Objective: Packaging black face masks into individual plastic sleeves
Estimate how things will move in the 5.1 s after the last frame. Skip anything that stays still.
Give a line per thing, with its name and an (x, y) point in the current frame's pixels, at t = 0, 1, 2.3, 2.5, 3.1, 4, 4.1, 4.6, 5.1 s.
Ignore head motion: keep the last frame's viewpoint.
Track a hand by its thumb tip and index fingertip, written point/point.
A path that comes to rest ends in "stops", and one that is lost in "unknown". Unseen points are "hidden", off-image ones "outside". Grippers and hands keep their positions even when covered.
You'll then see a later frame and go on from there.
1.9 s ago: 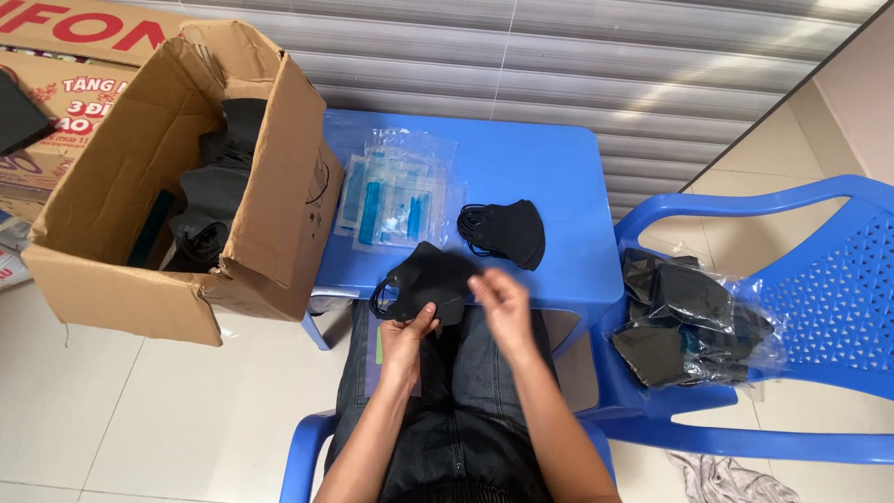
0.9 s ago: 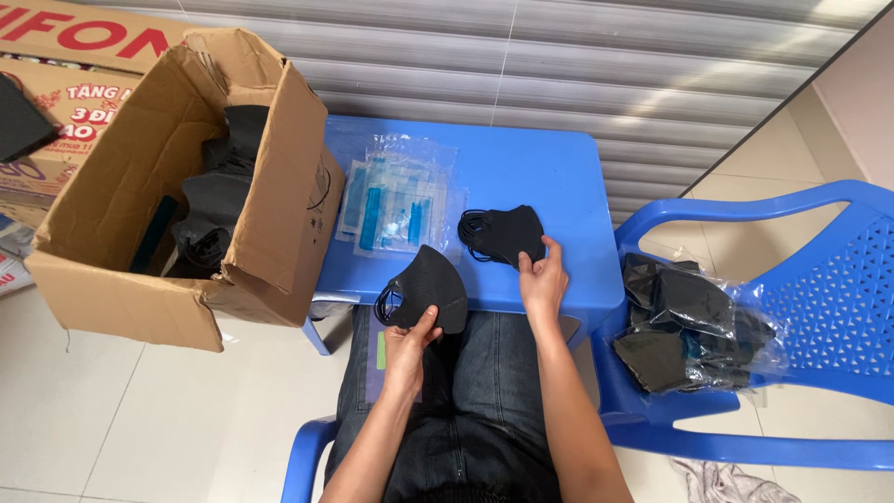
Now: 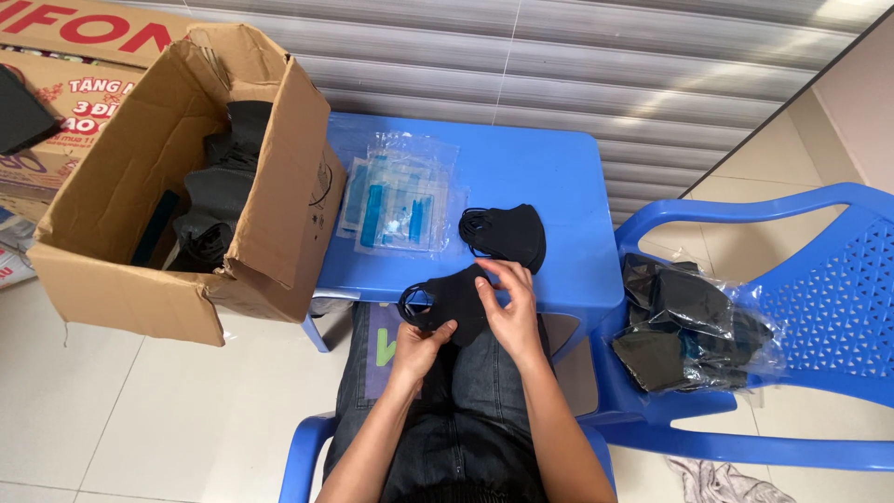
small bunch of black face masks: (453, 302) (425, 288) (453, 295) (455, 298) (428, 286) (425, 286) (425, 285) (448, 292) (457, 299)
left hand: (456, 322)/(453, 317) (435, 312)/(430, 310) (455, 320)/(451, 316) (458, 319)/(454, 313) (432, 308)/(429, 316) (432, 310)/(427, 318) (432, 310)/(429, 317) (451, 313)/(447, 316) (453, 323)/(451, 323)
right hand: (477, 280)/(475, 260) (524, 245)/(533, 237) (477, 285)/(481, 258) (481, 281)/(480, 259) (464, 296)/(462, 289) (528, 250)/(540, 233) (529, 251)/(542, 234) (465, 281)/(470, 254) (478, 276)/(475, 256)

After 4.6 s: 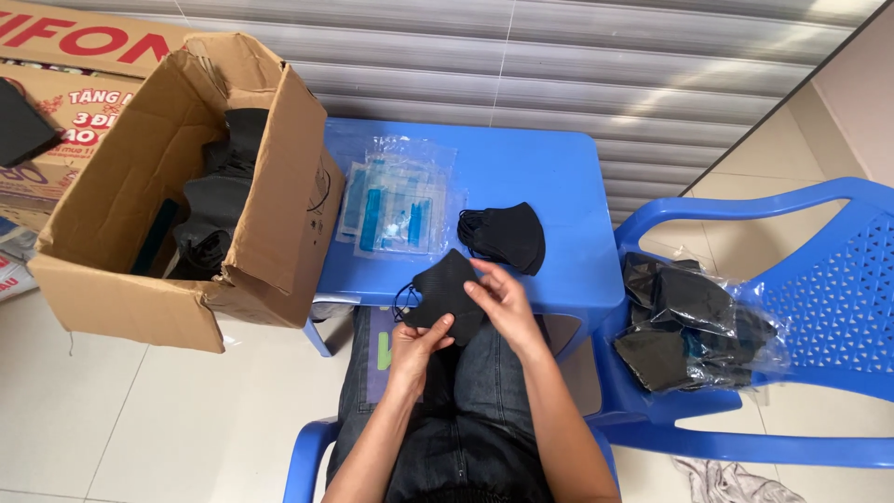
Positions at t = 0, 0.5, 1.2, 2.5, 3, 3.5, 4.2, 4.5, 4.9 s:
stack of black face masks: (508, 236) (508, 236) (508, 236) (508, 236) (508, 236) (508, 236) (512, 230) (520, 223) (538, 240)
small bunch of black face masks: (447, 296) (456, 303) (422, 286) (426, 287) (425, 290) (502, 228) hidden hidden hidden
left hand: (451, 317)/(446, 320) (453, 327)/(451, 327) (430, 312)/(428, 312) (434, 310)/(430, 321) (433, 311)/(431, 321) (432, 316)/(419, 296) (451, 280)/(444, 259) (475, 257)/(468, 206) (499, 264)/(513, 222)
right hand: (464, 285)/(468, 258) (476, 280)/(473, 261) (505, 243)/(510, 241) (519, 255)/(519, 245) (448, 301)/(456, 292) (526, 237)/(532, 231) (507, 243)/(531, 235) (507, 248)/(523, 230) (506, 264)/(521, 234)

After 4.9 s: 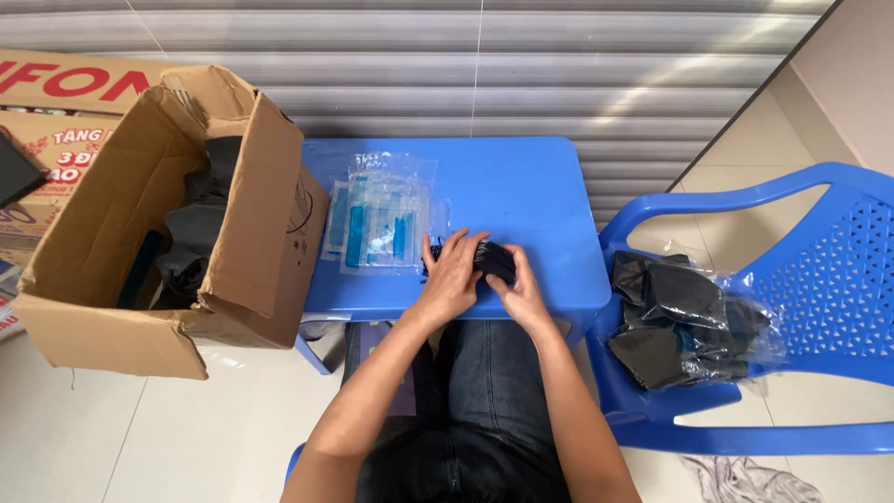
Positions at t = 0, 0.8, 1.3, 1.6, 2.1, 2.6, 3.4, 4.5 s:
stack of black face masks: (483, 260) (484, 264) (455, 293) (441, 294) (467, 281) (457, 264) (428, 272) (464, 297)
clear plastic sleeve: (381, 232) (381, 232) (381, 232) (381, 232) (381, 235) (393, 260) (420, 245) (441, 306)
left hand: (479, 276)/(489, 234) (476, 282)/(486, 230) (436, 256)/(446, 252) (448, 272)/(449, 255) (435, 252)/(419, 228) (434, 282)/(424, 272) (435, 282)/(433, 277) (422, 334)/(411, 307)
right hand: (488, 275)/(501, 245) (490, 277)/(500, 249) (470, 293)/(477, 269) (466, 293)/(483, 275) (502, 278)/(515, 276) (477, 267)/(494, 253) (446, 269)/(458, 252) (464, 311)/(453, 278)

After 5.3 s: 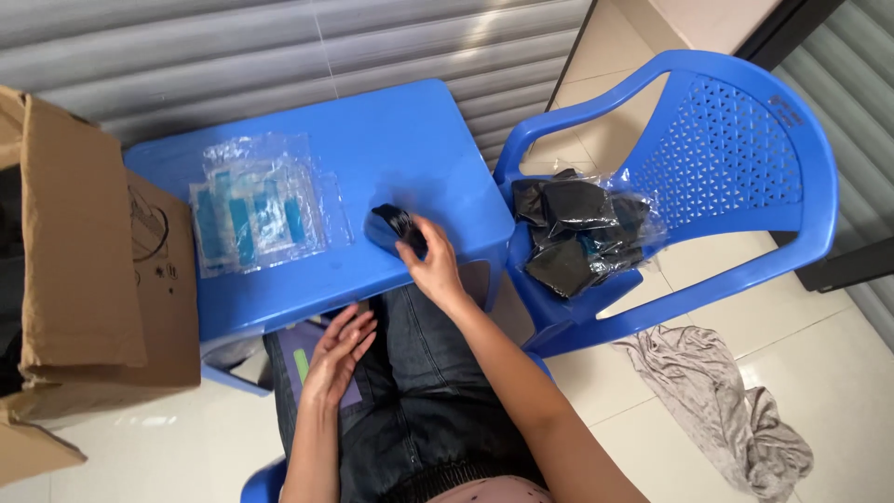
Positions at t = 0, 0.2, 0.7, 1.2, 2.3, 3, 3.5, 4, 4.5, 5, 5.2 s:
stack of black face masks: (395, 231) (401, 225) (554, 201) (540, 233) hidden hidden hidden hidden hidden hidden hidden
clear plastic sleeve: (395, 225) (400, 217) (553, 201) (539, 232) hidden hidden hidden hidden hidden hidden hidden
thick bunch of black face masks: hidden hidden hidden hidden hidden outside outside outside (327, 252) (327, 242) (331, 238)
left hand: (357, 335)/(355, 307) (347, 328)/(346, 306) (344, 328)/(345, 310) (347, 326)/(346, 308) outside (0, 311)/outside outside outside (305, 261)/(310, 237) (335, 255)/(324, 208) (328, 259)/(291, 207)
right hand: (398, 243)/(410, 215) (406, 235)/(418, 207) (552, 213)/(583, 207) (531, 247)/(551, 241) (354, 323)/(346, 323) (365, 355)/(358, 355) (365, 355)/(358, 355) (370, 360)/(360, 363) (330, 270)/(348, 200) (356, 254)/(356, 218) (357, 247)/(357, 220)

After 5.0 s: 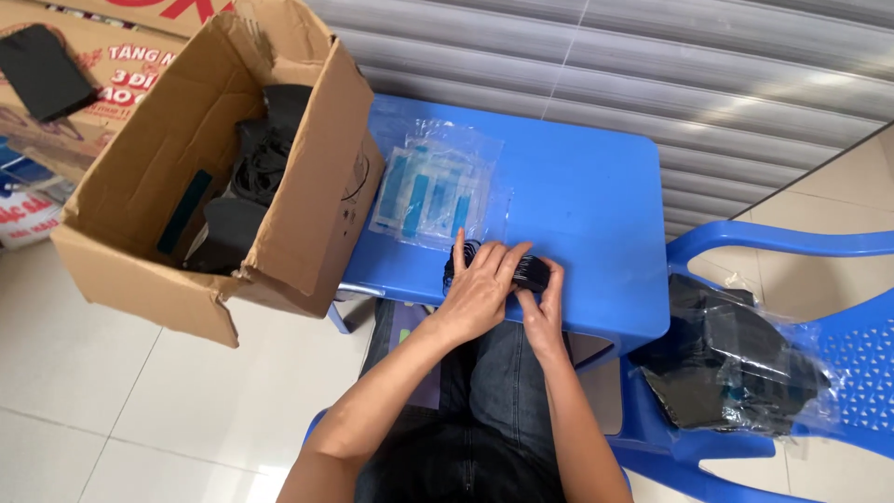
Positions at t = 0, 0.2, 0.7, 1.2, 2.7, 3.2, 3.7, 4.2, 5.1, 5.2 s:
thick bunch of black face masks: (506, 268) (512, 267) (467, 298) (455, 308) (444, 306) (453, 315) (434, 309) (432, 303) (448, 306) (451, 306)
black face mask: hidden hidden hidden hidden hidden hidden (460, 310) (534, 277) (534, 284) (538, 290)
left hand: (511, 286)/(528, 243) (503, 286)/(505, 231) (480, 313)/(475, 300) (474, 317)/(462, 304) (458, 316)/(447, 303) (476, 327)/(462, 304) (463, 317)/(449, 302) (451, 315)/(437, 300) (465, 324)/(452, 303) (470, 325)/(456, 303)
right hand: (520, 288)/(538, 256) (522, 281)/(536, 257) (484, 320)/(508, 289) (487, 326)/(493, 298) (526, 300)/(535, 281) (489, 303)/(493, 279) (471, 328)/(469, 317) (557, 290)/(561, 290) (556, 293)/(570, 277) (542, 298)/(546, 282)

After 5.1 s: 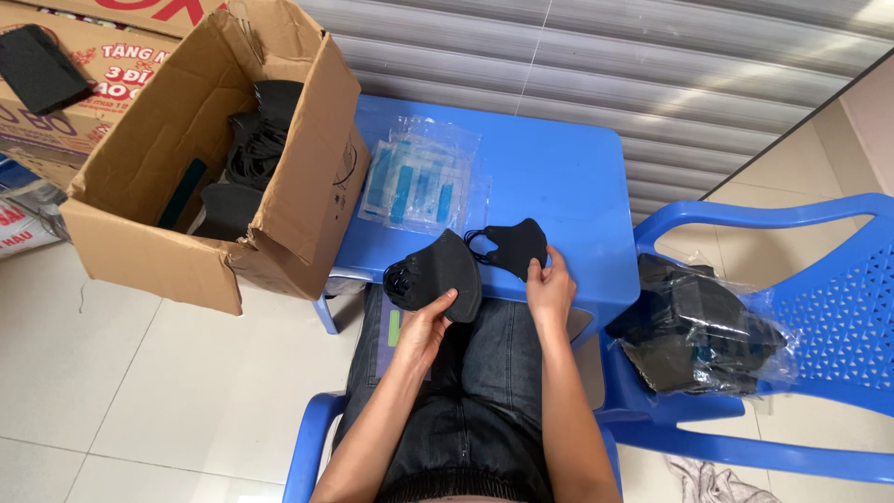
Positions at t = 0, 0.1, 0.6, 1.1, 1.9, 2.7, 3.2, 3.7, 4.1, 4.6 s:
thick bunch of black face masks: (437, 277) (440, 276) (455, 288) (432, 279) (431, 277) (444, 281) (459, 290) (449, 283) (427, 282) (431, 280)
black face mask: hidden hidden hidden (454, 267) (519, 247) (521, 248) (521, 248) (521, 248) hidden hidden
black face mask: hidden hidden hidden hidden hidden hidden hidden (468, 276) (516, 241) (513, 237)
left hand: (454, 292)/(441, 275) (458, 292)/(444, 275) (475, 307)/(461, 283) (456, 291)/(442, 277) (449, 288)/(433, 273) (460, 292)/(446, 275) (479, 304)/(461, 285) (469, 292)/(448, 280) (445, 287)/(424, 275) (447, 285)/(426, 270)
right hand: (536, 262)/(547, 248) (523, 265)/(527, 251) (486, 269)/(487, 245) (465, 292)/(464, 282) (541, 261)/(546, 255) (498, 265)/(495, 254) (496, 271)/(493, 258) (491, 286)/(496, 277) (535, 255)/(541, 251) (533, 250)/(551, 238)

